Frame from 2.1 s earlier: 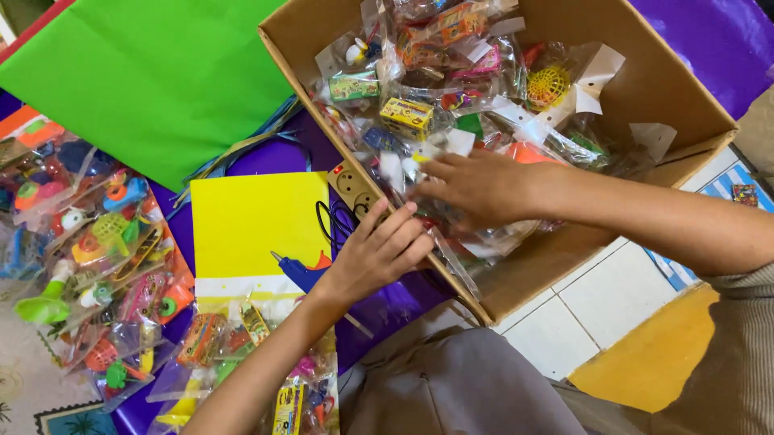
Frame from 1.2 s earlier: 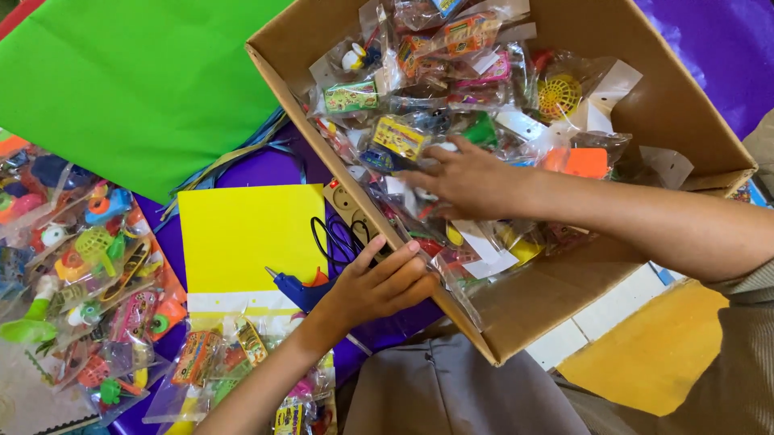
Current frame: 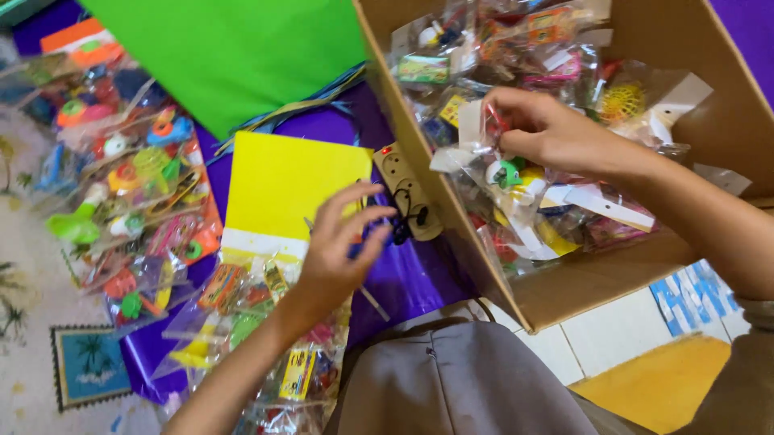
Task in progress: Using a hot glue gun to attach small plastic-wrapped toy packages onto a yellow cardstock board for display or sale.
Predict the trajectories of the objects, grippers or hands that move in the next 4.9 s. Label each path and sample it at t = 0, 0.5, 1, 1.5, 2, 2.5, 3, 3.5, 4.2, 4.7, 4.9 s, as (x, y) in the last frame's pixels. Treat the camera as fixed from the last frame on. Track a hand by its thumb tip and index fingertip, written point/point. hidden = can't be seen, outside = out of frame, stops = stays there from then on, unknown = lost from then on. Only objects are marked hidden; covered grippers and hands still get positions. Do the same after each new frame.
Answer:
cardboard box of packaged toys: (568, 139) (568, 139) (568, 139) (568, 139) (568, 139) (568, 139) (571, 150) (559, 138) (556, 148) (571, 141) (551, 142)
bagged green, white and yellow toy with red stick: (505, 169) (364, 259) (272, 339) (251, 361) (288, 325) (563, 154) (605, 191) (569, 232) stops
bagged orange toy car: hidden hidden hidden hidden hidden hidden hidden hidden hidden (509, 86) (501, 69)
left hand: (387, 227)/(393, 208) (205, 308)/(249, 288) (215, 360)/(205, 332) (185, 364)/(172, 338) (209, 354)/(201, 327) (402, 270)/(400, 244) (469, 258)/(488, 228) (467, 238)/(473, 228) (477, 258)/(483, 229) (467, 261)/(490, 231) (458, 268)/(460, 223)
right hand: (514, 149)/(474, 131) (365, 243)/(320, 221) (285, 339)/(241, 327) (246, 306)/(252, 307) (274, 320)/(250, 293) (584, 60)/(583, 96) (605, 119)/(587, 95) (560, 129)/(528, 113) (488, 134)/(490, 105) (528, 86)/(517, 77) (531, 69)/(509, 58)

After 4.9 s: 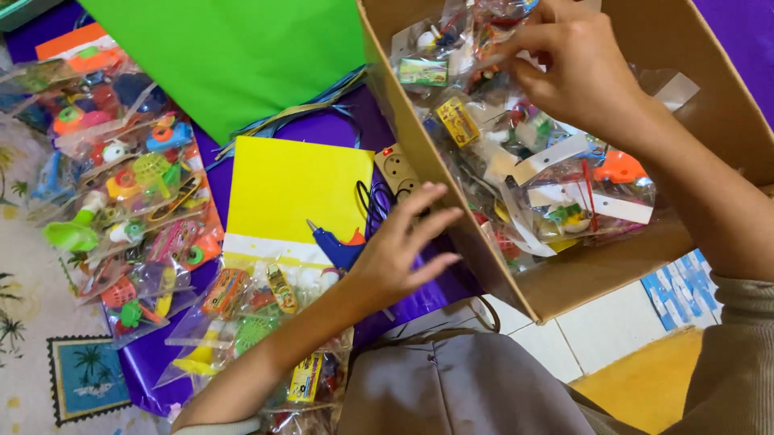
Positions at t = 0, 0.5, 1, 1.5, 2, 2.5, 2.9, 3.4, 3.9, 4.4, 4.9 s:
cardboard box of packaged toys: (568, 133) (568, 133) (568, 133) (568, 133) (568, 133) (568, 133) (568, 133) (568, 133) (568, 133) (568, 133) (527, 173)
bagged orange toy car: (486, 66) (290, 254) (112, 386) (114, 380) (189, 299) (238, 268) (241, 268) (231, 270) (346, 262) (472, 141) hidden
blue hot glue gun: (337, 249) (337, 249) (337, 249) (337, 249) (328, 259) (342, 255) (341, 245) (341, 264) stops
left hand: (456, 255)/(455, 212) (307, 285)/(300, 221) (92, 389)/(116, 360) (76, 384)/(91, 367) (164, 276)/(165, 282) (216, 238)/(208, 236) (226, 241)/(214, 239) (208, 237)/(207, 227) (327, 223)/(328, 209) (447, 97)/(447, 84) (510, 323)/(501, 268)
right hand: (514, 66)/(493, 56) (343, 270)/(299, 278) (154, 365)/(98, 355) (141, 349)/(107, 362) (333, 273)/(300, 256) (348, 264)/(323, 245) (326, 264)/(314, 246) (367, 271)/(331, 252) (433, 356)/(403, 322) (583, 193)/(568, 164) (495, 262)/(442, 197)

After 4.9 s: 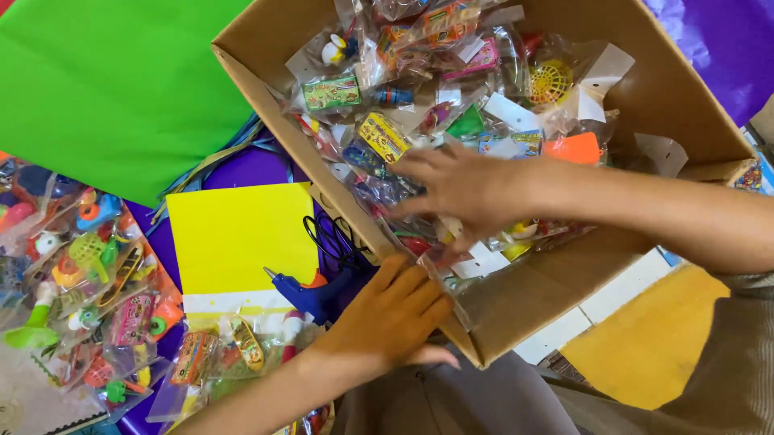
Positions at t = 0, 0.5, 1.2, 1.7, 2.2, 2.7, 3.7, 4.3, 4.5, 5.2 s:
cardboard box of packaged toys: (484, 151) (482, 163) (478, 174) (476, 163) (478, 159) (482, 155) (487, 143) (500, 96) stops
bagged blue toy car: hidden hidden hidden hidden hidden (409, 162) (403, 180) (333, 315) (301, 420) outside
bagged small blue box: (510, 145) (564, 106) (529, 111) (529, 111) (529, 111) (529, 111) (529, 111) (529, 111) (529, 111) hidden
left hand: (464, 358)/(445, 297) (440, 302)/(445, 303) (446, 309)/(453, 307) (440, 297)/(450, 298) (443, 297)/(450, 297) (446, 301)/(448, 298) (466, 337)/(454, 310) (301, 367)/(267, 321) (296, 411)/(290, 396) outside
right hand: (456, 270)/(384, 213) (486, 136)/(464, 106) (458, 171)/(431, 126) (513, 191)/(485, 178) (446, 218)/(421, 219) (440, 191)/(445, 160) (410, 174)/(420, 185) (374, 319)/(394, 331) (352, 426)/(375, 421) (342, 298)/(296, 288)

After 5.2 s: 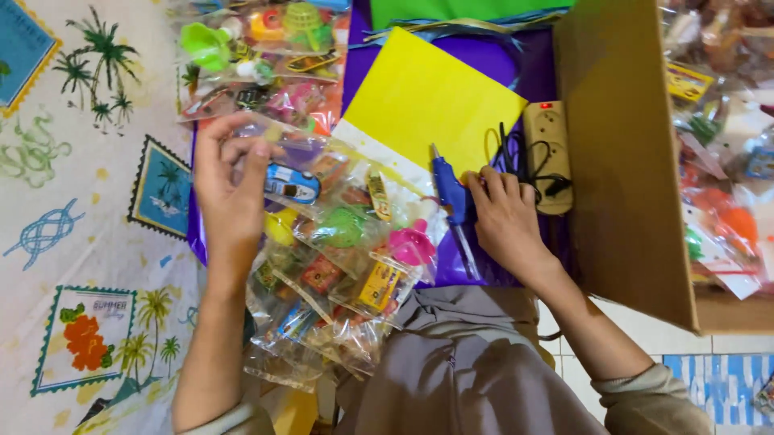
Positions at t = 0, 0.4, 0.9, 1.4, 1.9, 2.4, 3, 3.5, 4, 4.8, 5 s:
bagged blue toy car: (290, 181) (288, 144) (290, 160) (297, 165) (289, 173) (290, 187) (285, 180) stops
blue hot glue gun: (451, 191) (446, 148) (403, 112) (398, 120) (401, 123) (399, 123) (396, 123) stops
left hand: (263, 144)/(247, 117) (272, 103)/(265, 88) (276, 128)/(278, 117) (285, 135)/(290, 127) (286, 146)/(289, 132) (283, 160)/(285, 148) stops
right hand: (486, 213)/(468, 176) (447, 174)/(441, 149) (379, 123)/(395, 122) (376, 125)/(388, 133) (378, 130)/(393, 127) (375, 129)/(389, 130) (373, 129)/(386, 129) stops

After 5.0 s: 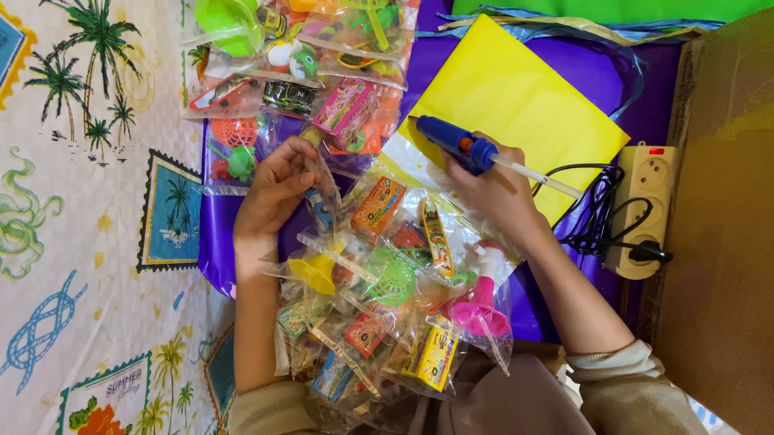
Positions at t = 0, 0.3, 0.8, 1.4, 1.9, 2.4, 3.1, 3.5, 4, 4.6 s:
bagged blue toy car: (322, 208) (321, 208) (321, 209) (321, 208) (320, 207) (319, 207) (318, 203) (319, 199) (391, 184) (414, 164)
blue hot glue gun: (460, 144) (459, 144) (460, 144) (459, 145) (458, 145) (460, 146) (464, 146) (465, 149) (509, 112) (471, 122)
left hand: (320, 179)/(317, 154) (318, 176)/(317, 151) (319, 178)/(318, 153) (320, 178)/(319, 152) (318, 177)/(317, 151) (316, 175)/(315, 150) (316, 175)/(315, 147) (309, 171)/(308, 145) (399, 149)/(395, 109) (404, 134)/(409, 114)
right hand: (438, 158)/(458, 164) (439, 155)/(459, 164) (441, 157)/(460, 164) (441, 163)/(456, 166) (443, 160)/(455, 167) (446, 161)/(457, 168) (454, 164)/(463, 170) (456, 171)/(476, 170) (458, 146)/(476, 146) (454, 154)/(464, 135)

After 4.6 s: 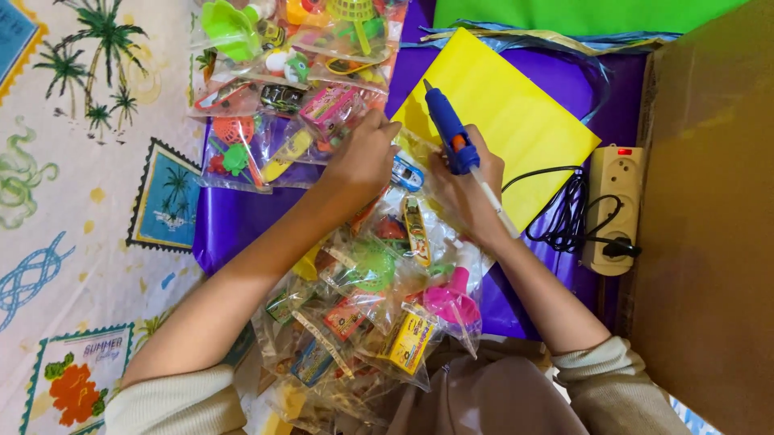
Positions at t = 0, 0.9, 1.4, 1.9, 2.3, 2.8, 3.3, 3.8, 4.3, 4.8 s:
blue hot glue gun: (451, 130) (441, 137) (441, 137) (451, 133) (449, 133) (459, 132) (473, 126) (458, 151) (443, 148) (443, 150)
left hand: (395, 145)/(400, 128) (391, 129)/(395, 127) (399, 128)/(400, 125) (399, 129)/(400, 123) (400, 128)/(401, 121) (432, 166)/(398, 137) (415, 160)/(393, 138) (403, 116)/(385, 144) (410, 116)/(385, 151) (405, 126)/(384, 155)
right hand: (437, 160)/(445, 142) (425, 166)/(441, 140) (424, 165)/(441, 140) (436, 160)/(451, 136) (431, 162)/(449, 134) (437, 157)/(451, 136) (446, 133)/(434, 142) (430, 168)/(457, 168) (422, 163)/(441, 169) (421, 166)/(441, 163)

